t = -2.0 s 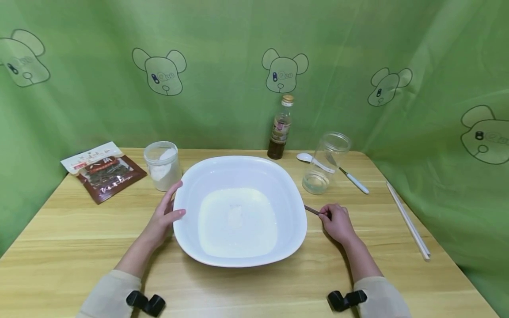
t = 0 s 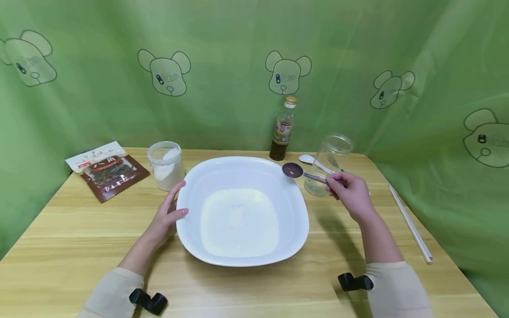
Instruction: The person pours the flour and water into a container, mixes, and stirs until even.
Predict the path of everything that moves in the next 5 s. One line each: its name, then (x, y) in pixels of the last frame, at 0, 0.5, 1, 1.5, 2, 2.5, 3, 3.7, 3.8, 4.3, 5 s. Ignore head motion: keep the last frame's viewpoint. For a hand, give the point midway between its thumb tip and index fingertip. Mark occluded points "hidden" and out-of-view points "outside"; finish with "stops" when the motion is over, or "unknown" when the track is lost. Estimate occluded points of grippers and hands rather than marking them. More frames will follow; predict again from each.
dark brown long-handled spoon: (310, 176) (282, 184) (272, 189) (265, 188) (259, 187) (244, 192) (259, 193) (233, 192) (233, 199) (265, 204) (231, 194)
right hand: (338, 181) (312, 176) (302, 181) (292, 176) (284, 174) (268, 180) (282, 182) (259, 184) (260, 190) (288, 192) (257, 186)

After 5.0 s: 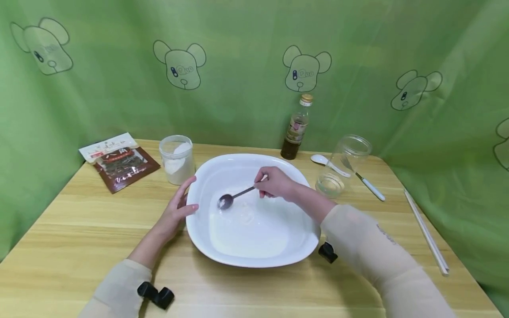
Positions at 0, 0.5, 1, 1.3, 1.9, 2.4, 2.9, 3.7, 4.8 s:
dark brown long-handled spoon: (242, 193) (284, 205) (256, 182) (240, 202) (278, 187) (245, 210) (294, 213) (248, 185) (263, 185)
right hand: (269, 185) (306, 193) (280, 176) (269, 193) (301, 182) (274, 199) (316, 199) (272, 181) (289, 181)

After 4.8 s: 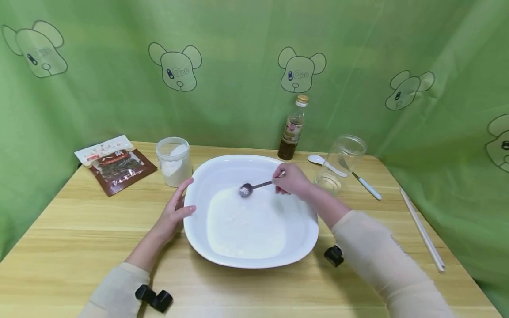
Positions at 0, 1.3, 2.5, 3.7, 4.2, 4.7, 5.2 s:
dark brown long-handled spoon: (260, 185) (252, 192) (243, 209) (242, 222) (276, 193) (240, 205) (272, 199)
right hand: (286, 181) (278, 186) (270, 201) (269, 211) (296, 186) (266, 198) (296, 194)

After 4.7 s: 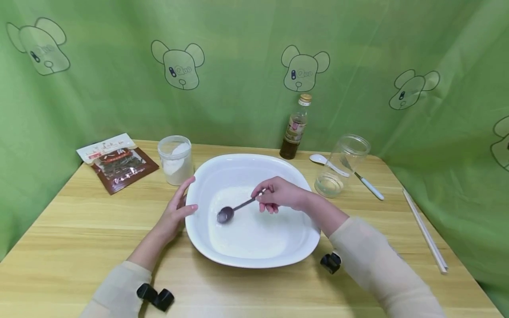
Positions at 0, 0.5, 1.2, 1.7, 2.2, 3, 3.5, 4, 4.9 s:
dark brown long-handled spoon: (242, 205) (274, 198) (239, 211) (270, 193) (237, 201) (263, 185) (240, 212) (280, 200) (262, 229)
right hand: (269, 198) (298, 193) (268, 206) (294, 190) (264, 199) (285, 185) (269, 205) (302, 193) (289, 215)

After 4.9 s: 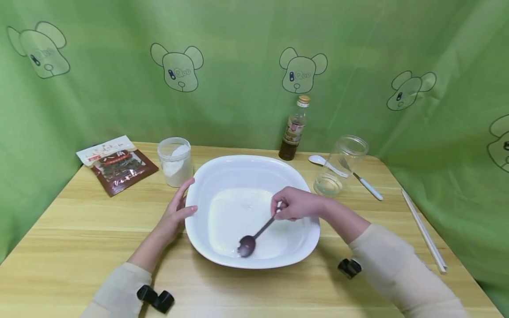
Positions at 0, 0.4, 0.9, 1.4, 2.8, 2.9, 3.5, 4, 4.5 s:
dark brown long-handled spoon: (262, 230) (283, 193) (238, 192) (272, 221) (266, 228) (278, 219) (254, 189) (257, 229) (284, 194)
right hand: (288, 215) (305, 186) (265, 189) (296, 207) (290, 212) (301, 205) (277, 181) (279, 214) (304, 184)

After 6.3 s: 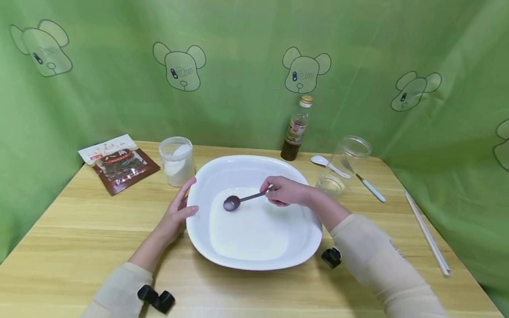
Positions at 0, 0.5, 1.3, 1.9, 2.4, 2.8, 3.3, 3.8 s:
dark brown long-handled spoon: (249, 198) (272, 197) (246, 213) (256, 194) (251, 230) (283, 197) (244, 205) (276, 213)
right hand: (277, 194) (297, 192) (276, 204) (281, 184) (280, 215) (305, 190) (273, 200) (300, 204)

